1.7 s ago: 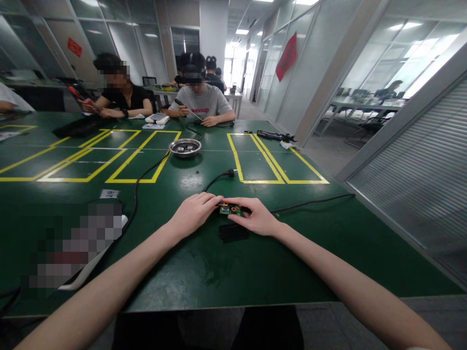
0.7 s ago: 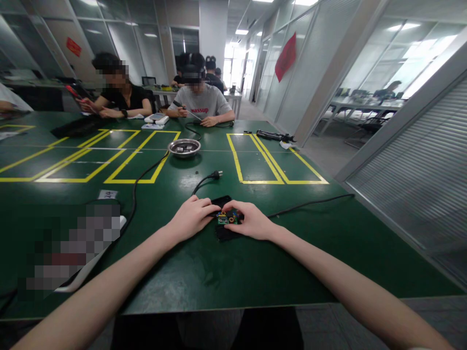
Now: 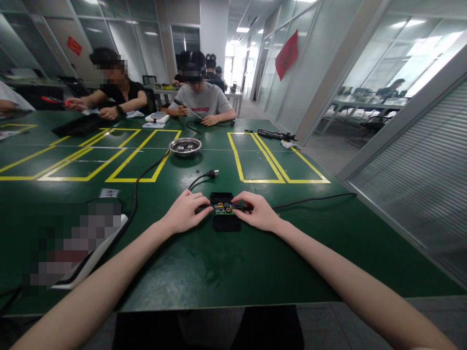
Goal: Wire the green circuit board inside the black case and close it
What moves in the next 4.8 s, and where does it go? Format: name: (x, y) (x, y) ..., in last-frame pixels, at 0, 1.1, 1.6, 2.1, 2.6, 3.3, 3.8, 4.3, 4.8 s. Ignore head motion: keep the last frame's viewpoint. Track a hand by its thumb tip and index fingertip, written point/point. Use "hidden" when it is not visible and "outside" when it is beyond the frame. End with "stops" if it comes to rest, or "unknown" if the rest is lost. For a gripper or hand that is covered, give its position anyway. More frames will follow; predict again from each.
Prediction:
green circuit board with black power cord: (223, 209) (227, 218) (228, 224) (225, 215) stops
left hand: (212, 208)/(208, 210) (211, 215)/(212, 217) (211, 223)/(214, 223) (210, 217)/(215, 217) (210, 217)/(215, 217) (210, 217)/(212, 217) (209, 213)/(211, 218) (209, 214)/(208, 217) (216, 220)/(217, 202)
right hand: (233, 211)/(231, 206) (241, 213)/(238, 216) (242, 219)/(241, 223) (239, 215)/(235, 216) (238, 216)/(235, 218) (238, 216)/(235, 217) (237, 213)/(234, 216) (238, 215)/(235, 217) (233, 210)/(225, 203)

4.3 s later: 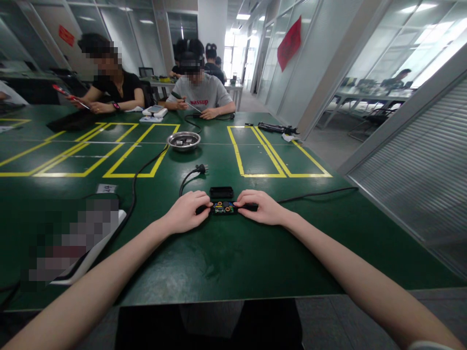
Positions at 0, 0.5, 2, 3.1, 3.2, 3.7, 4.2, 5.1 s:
black case top half: (221, 193) (221, 193) (224, 197) (227, 206) (227, 206) (225, 205) (231, 205) (229, 209)
left hand: (208, 209)/(208, 212) (216, 215)/(216, 197) (215, 216)/(221, 194) (216, 214)/(218, 206) (217, 212)/(219, 205) (219, 213)/(222, 202) (220, 212)/(227, 202) (222, 216)/(222, 206)
right hand: (238, 210)/(235, 212) (233, 205)/(225, 198) (235, 202)/(229, 192) (232, 219)/(225, 207) (231, 217)/(224, 205) (230, 212)/(224, 204) (233, 203)/(227, 202) (228, 219)/(228, 211)

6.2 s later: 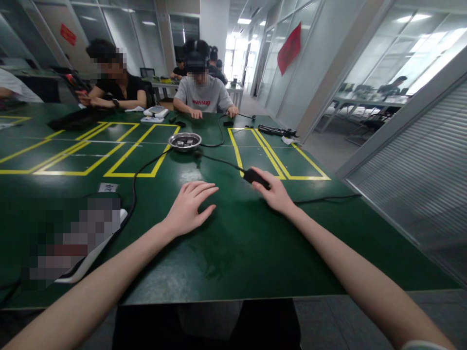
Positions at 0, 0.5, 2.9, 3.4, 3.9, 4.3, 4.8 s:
green circuit board with black power cord: hidden hidden (305, 174) (301, 175) (298, 176) (239, 205) (233, 209)
black case bottom half: (256, 181) (296, 174) (304, 177) (300, 177) (296, 178) (238, 211) (217, 243)
black case top half: (256, 177) (296, 170) (303, 172) hidden hidden hidden (220, 209)
left hand: (214, 206)/(220, 192) (216, 213)/(222, 205) (216, 216)/(222, 210) (216, 216)/(221, 212) (216, 216)/(221, 213) (222, 221)/(226, 208) (224, 236)/(227, 207)
right hand: (253, 183)/(249, 169) (291, 171)/(295, 166) (297, 176)/(302, 176) unknown

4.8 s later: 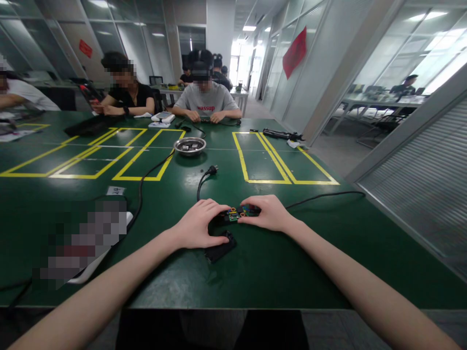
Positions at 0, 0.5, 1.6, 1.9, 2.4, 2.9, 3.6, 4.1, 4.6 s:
green circuit board with black power cord: (236, 214) (230, 220) (235, 214) (225, 218) (223, 214) (221, 222) (223, 224) stops
black case bottom half: (220, 248) (217, 244) (218, 233) (226, 235) (226, 229) (222, 232) stops
black case top half: (223, 214) (226, 210) (224, 206) (222, 202) stops
left hand: (227, 241)/(231, 212) (227, 241)/(225, 215) (218, 227)/(225, 211) (224, 228)/(228, 213) (222, 218)/(224, 205) (204, 221)/(203, 221) (205, 227)/(208, 229) (203, 229)/(208, 229) (205, 228)/(202, 231)
right hand: (237, 221)/(240, 208) (231, 230)/(239, 222) (240, 218)/(249, 219) (232, 220)/(237, 221) (231, 215)/(233, 217) (230, 221)/(229, 223) (238, 224)/(240, 225) (235, 227)/(237, 229) (236, 225)/(235, 225)

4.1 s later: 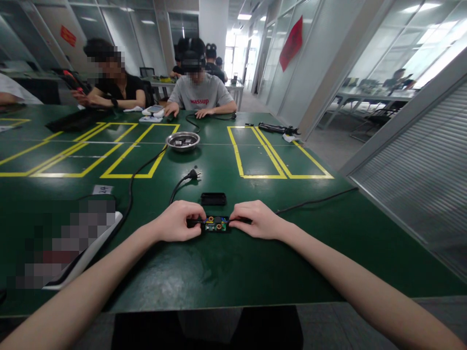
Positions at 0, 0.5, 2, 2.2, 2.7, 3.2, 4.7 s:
black case top half: (214, 198) (214, 198) (214, 201) (215, 202) (217, 204) (217, 207) (217, 215)
left hand: (197, 227)/(203, 226) (200, 226)/(196, 229) (202, 204)/(204, 199) (205, 204)/(206, 198) (207, 208)/(208, 200) (206, 210)/(208, 202) (204, 221)/(208, 214)
right hand: (230, 224)/(232, 226) (231, 222)/(230, 222) (231, 205)/(227, 208) (231, 206)/(229, 208) (229, 205)/(225, 198) (229, 207)/(223, 199) (228, 223)/(222, 215)

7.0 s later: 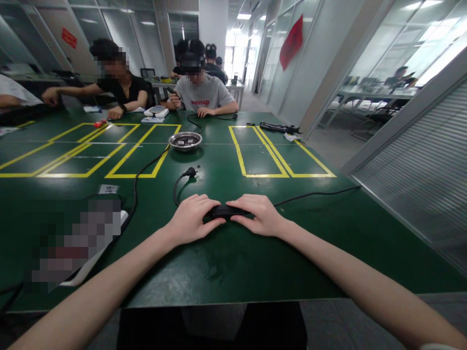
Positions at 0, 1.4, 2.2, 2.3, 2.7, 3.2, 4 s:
green circuit board with black power cord: hidden hidden hidden (309, 171) (309, 172) (309, 172) (239, 219)
black case bottom half: (223, 217) (302, 171) (302, 173) (302, 172) (302, 174) (303, 174) (237, 242)
black case top half: (223, 211) (303, 167) (302, 168) (304, 166) (310, 169) (283, 184) (218, 223)
left hand: (225, 220)/(221, 210) (223, 220)/(232, 215) (221, 219)/(228, 217) (221, 219)/(227, 217) (221, 220)/(228, 218) (222, 220)/(227, 221) (229, 233)/(226, 219)
right hand: (232, 219)/(225, 209) (297, 169)/(303, 160) (300, 172)/(308, 166) (302, 170)/(309, 167) (303, 170)/(312, 164) (299, 174)/(305, 171) (239, 229)/(230, 216)

